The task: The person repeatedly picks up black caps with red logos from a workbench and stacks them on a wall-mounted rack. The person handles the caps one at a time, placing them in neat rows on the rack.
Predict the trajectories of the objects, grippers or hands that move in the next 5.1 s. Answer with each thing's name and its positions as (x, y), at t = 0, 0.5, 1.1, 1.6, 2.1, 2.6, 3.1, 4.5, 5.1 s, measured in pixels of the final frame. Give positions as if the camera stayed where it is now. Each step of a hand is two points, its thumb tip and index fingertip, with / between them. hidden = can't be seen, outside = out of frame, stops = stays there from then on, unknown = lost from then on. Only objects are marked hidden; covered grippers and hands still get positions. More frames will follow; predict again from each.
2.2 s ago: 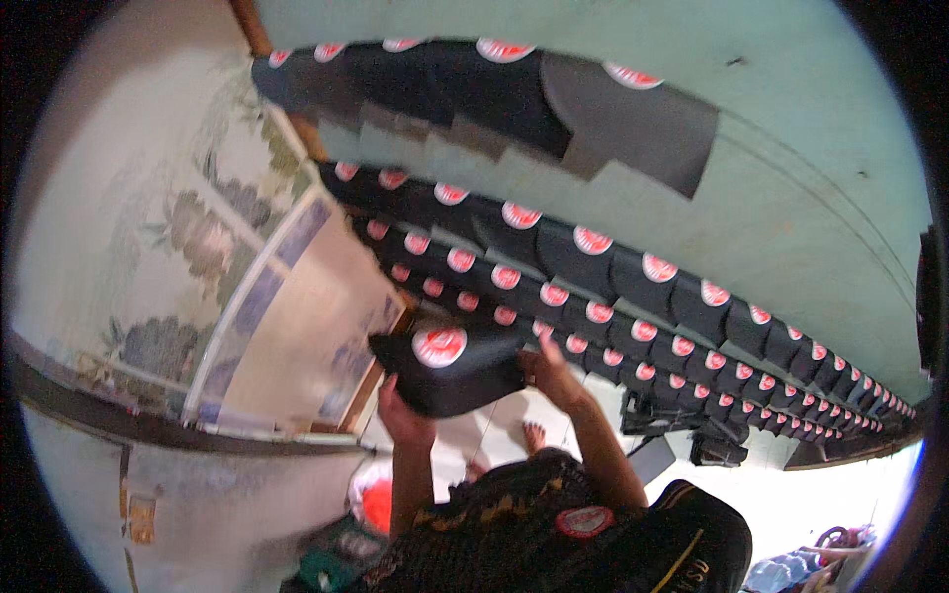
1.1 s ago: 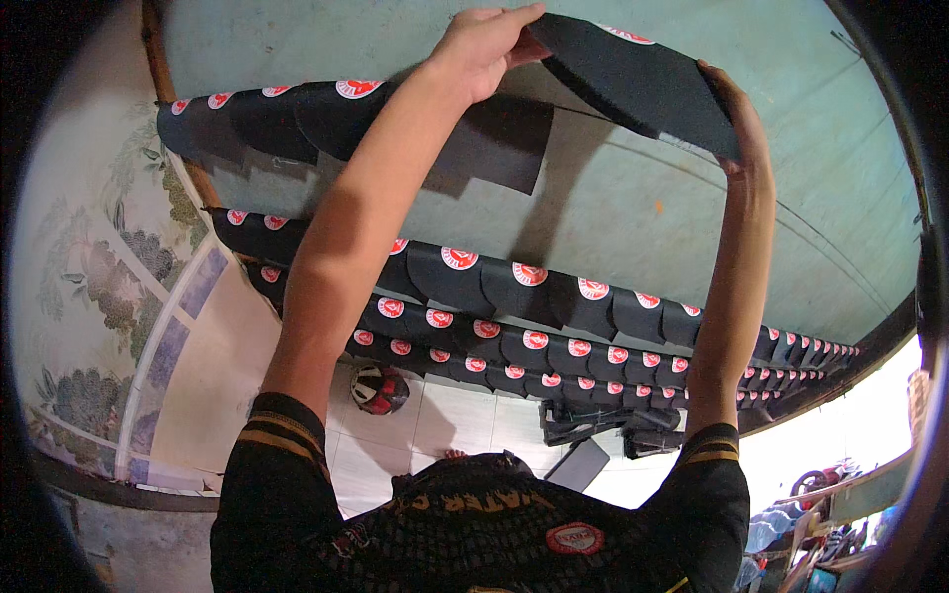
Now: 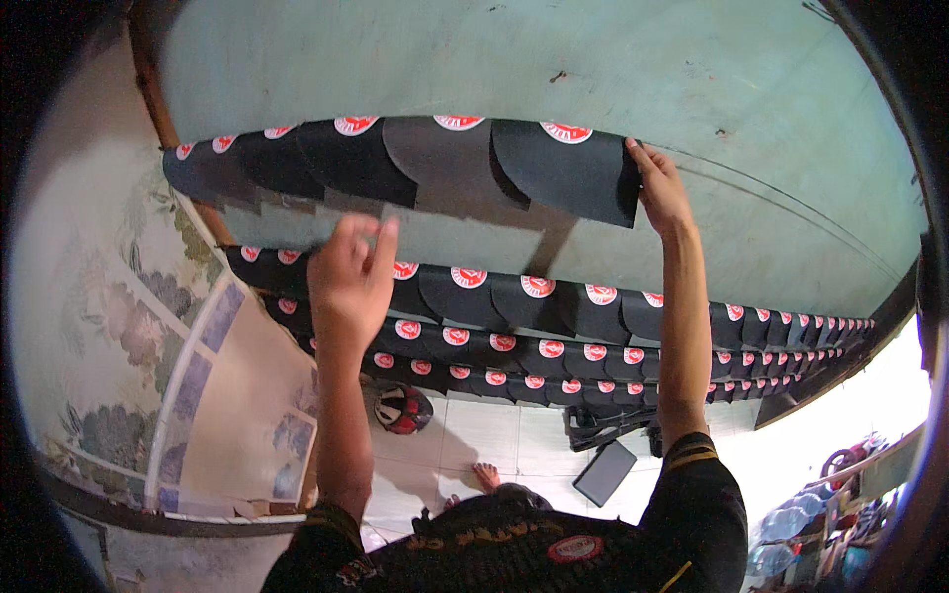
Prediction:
black cap panel with red logo: (566, 170) (527, 162) stops
blue-grey cap panel with red logo: hidden hidden (830, 514) (830, 514) (830, 514) (828, 515) (847, 479) (700, 493) (761, 237)
left hand: (392, 229)/(375, 240) (596, 463)/(587, 460) (640, 513)/(633, 514) (714, 500)/(709, 502) (798, 477)/(793, 481) (769, 504)/(764, 510) (786, 514)/(780, 515) (654, 519)/(656, 523) (714, 161)/(698, 181)
right hand: (632, 143)/(616, 152) (595, 479)/(607, 483) outside (706, 585)/(700, 587) (794, 541)/(791, 540) (818, 519)/(814, 521) (849, 480)/(848, 479) (718, 449)/(722, 444) (803, 210)/(791, 209)

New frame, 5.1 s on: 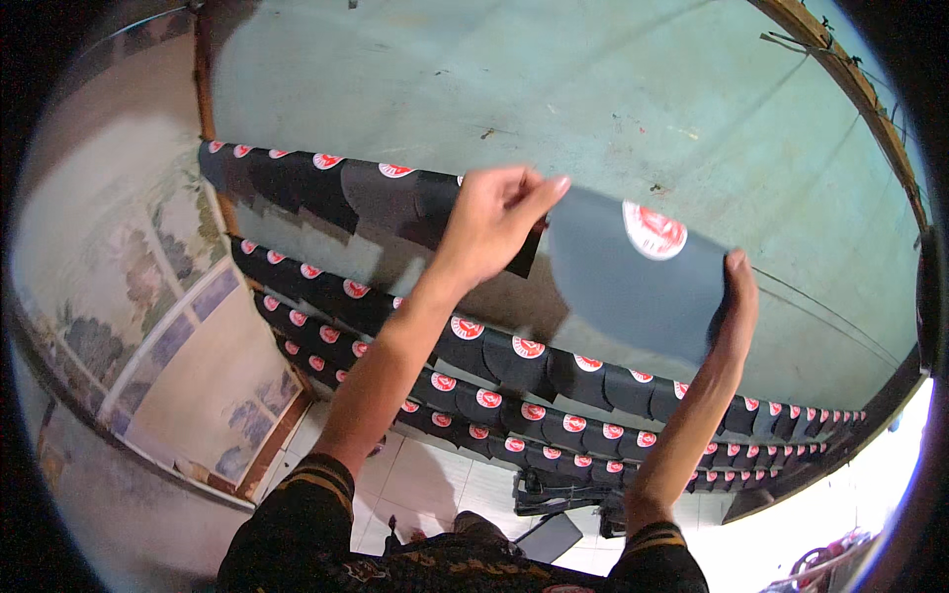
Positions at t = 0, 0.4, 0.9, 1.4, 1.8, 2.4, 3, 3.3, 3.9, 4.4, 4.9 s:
blue-grey cap panel with red logo: (641, 274) (624, 185) (560, 241) (560, 245) (561, 247) (561, 247) hidden hidden hidden hidden hidden
left hand: (560, 187)/(551, 211) (545, 125)/(545, 145) (511, 171)/(488, 173) (413, 245)/(399, 255) (393, 353)/(381, 370) (434, 568)/(423, 571) outside outside outside outside outside
right hand: (731, 256)/(719, 258) (696, 169)/(681, 176) (641, 234)/(633, 235) (637, 231)/(626, 238) (653, 261)/(643, 261) outside outside outside outside outside outside

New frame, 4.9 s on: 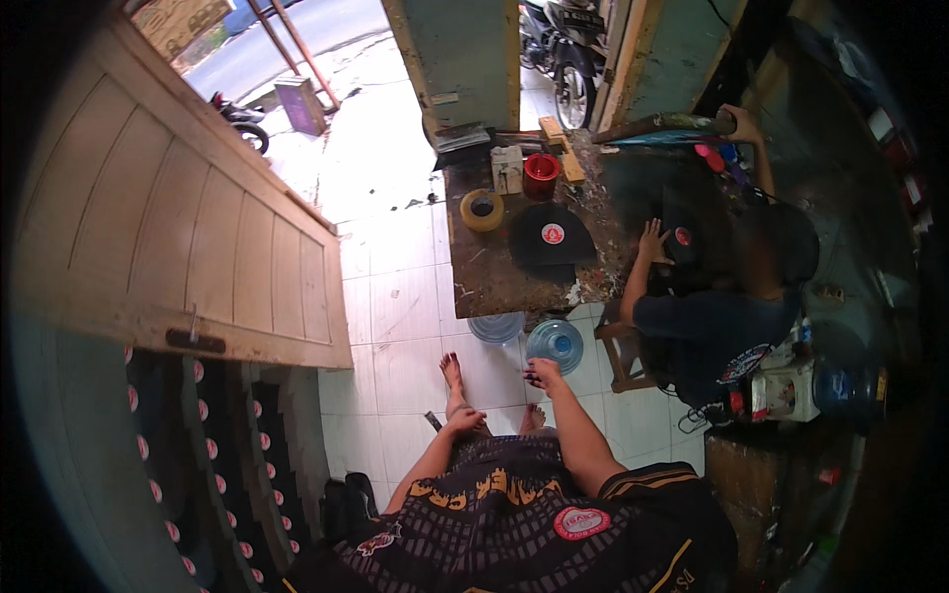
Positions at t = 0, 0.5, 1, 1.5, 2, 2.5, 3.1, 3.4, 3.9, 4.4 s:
black cap panel with red logo: (552, 237) (552, 237) (552, 237) (553, 237) (539, 218) (435, 202) (411, 214) (391, 222) (375, 247) (350, 239)
left hand: (484, 413)/(486, 415) (415, 335)/(417, 342) (449, 323)/(453, 333) (358, 374)/(367, 377) (377, 335)/(387, 340) (413, 182)/(453, 172) (370, 203)/(394, 197) (370, 234)/(383, 222) (328, 252)/(366, 246) (295, 253)/(329, 244)
right hand: (529, 360)/(528, 363) (537, 356)/(536, 360) (509, 345)/(508, 348) (536, 265)/(533, 274) (550, 238)/(551, 244) (480, 268)/(496, 275) (491, 216)/(495, 224) (457, 230)/(469, 243) (447, 234)/(447, 239) (500, 301)/(500, 305)

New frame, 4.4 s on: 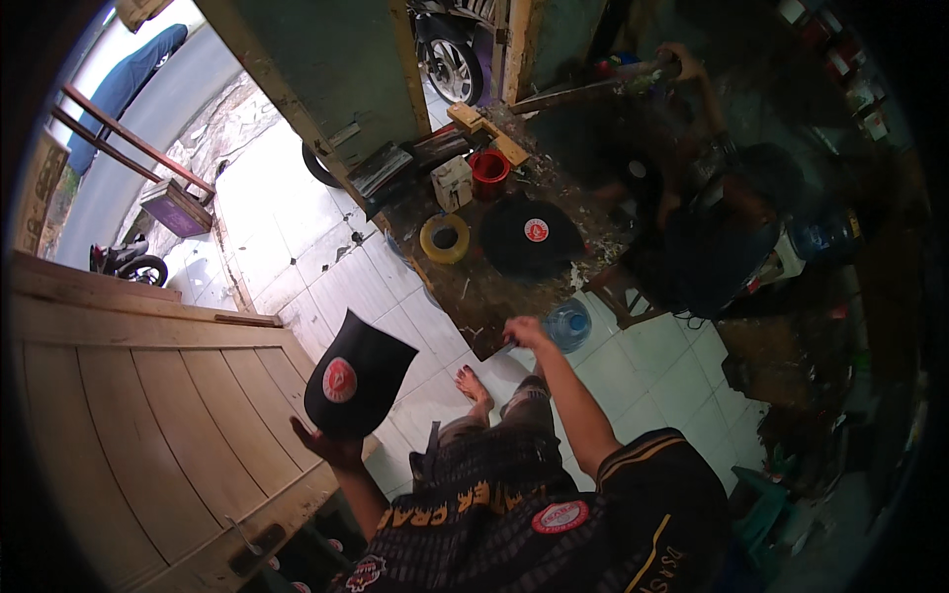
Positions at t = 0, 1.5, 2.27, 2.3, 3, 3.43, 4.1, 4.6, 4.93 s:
black cap panel with red logo: (353, 377) (477, 342) (719, 541) (718, 541) outside outside outside outside outside
black cap panel with red logo: (532, 236) (645, 399) outside outside outside outside hidden hidden hidden
left hand: (291, 421)/(318, 383) (410, 348)/(450, 334) (740, 513)/(737, 517) (742, 512)/(737, 516) outside outside outside outside outside
right hand: (503, 323)/(504, 326) (657, 408)/(651, 406) outside outside outside outside unknown

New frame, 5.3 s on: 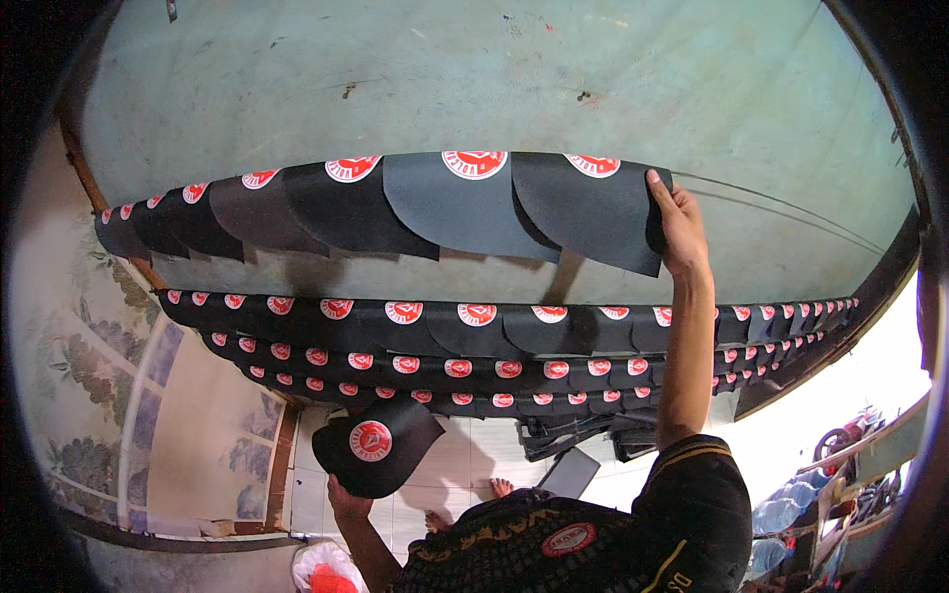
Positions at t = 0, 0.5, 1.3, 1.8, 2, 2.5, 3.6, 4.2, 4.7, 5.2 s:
black cap panel with red logo: (375, 443) (398, 440) (656, 322) (748, 145) (715, 157) (671, 220) (637, 200) stops
black cap panel with red logo: (593, 208) (589, 202) (642, 222) stops
left hand: (327, 472)/(343, 443) (346, 478)/(367, 439) (568, 262)/(554, 254) (660, 55)/(669, 69) (650, 93)/(635, 115) (574, 206)/(551, 225) (568, 500)/(552, 501) (721, 524)/(714, 526) (748, 483)/(744, 485) (769, 480)/(766, 477)
right hand: (654, 175)/(639, 188) (648, 171)/(630, 181) (760, 297)/(750, 321) (797, 129)/(778, 124) (768, 131)/(751, 138) (734, 201)/(714, 205) (639, 557)/(633, 568) outside (750, 575)/(748, 574) (778, 529)/(774, 531)

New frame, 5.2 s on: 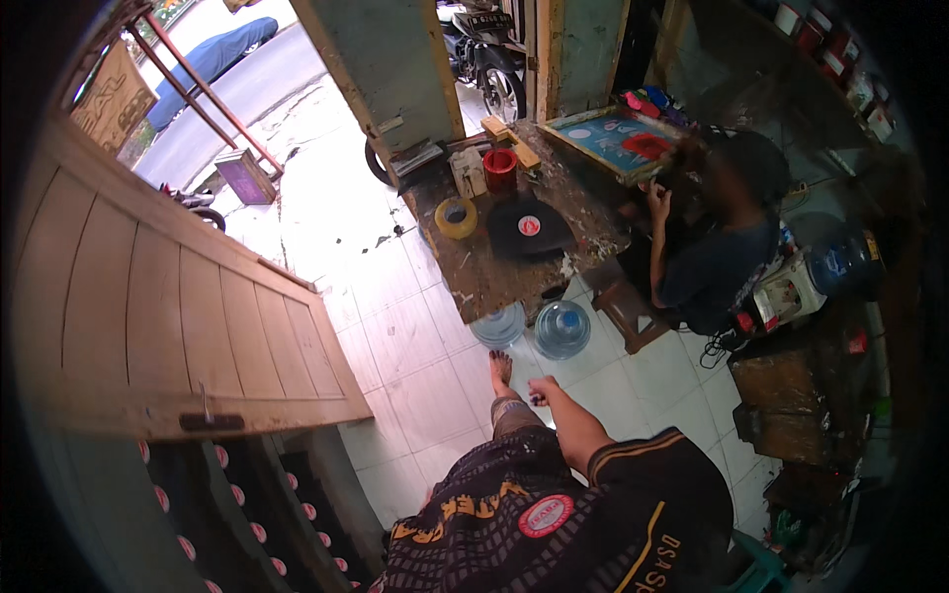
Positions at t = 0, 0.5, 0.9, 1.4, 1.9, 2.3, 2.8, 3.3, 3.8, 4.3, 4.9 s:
black cap panel with red logo: (529, 228) (529, 229) (527, 222) (449, 253) (428, 265) (391, 277) (359, 376) (406, 523) outside outside outside
black cap panel with red logo: hidden (639, 179) (639, 179) (639, 179) (639, 179) (521, 238) (549, 223) (373, 343) outside hidden hidden
left hand: (449, 476)/(443, 470) (420, 413)/(423, 418) (405, 397)/(413, 402) (383, 268)/(429, 267) (387, 287)/(408, 281) (350, 327)/(371, 314) (338, 416)/(352, 410) (410, 553)/(412, 534) outside outside outside
right hand: (526, 381)/(528, 386) (531, 252)/(528, 265) (532, 248)/(532, 255) (480, 278)/(478, 274) (474, 280)/(476, 284) (529, 256)/(543, 268) (539, 225)/(540, 227) (397, 326)/(389, 326) outside unknown

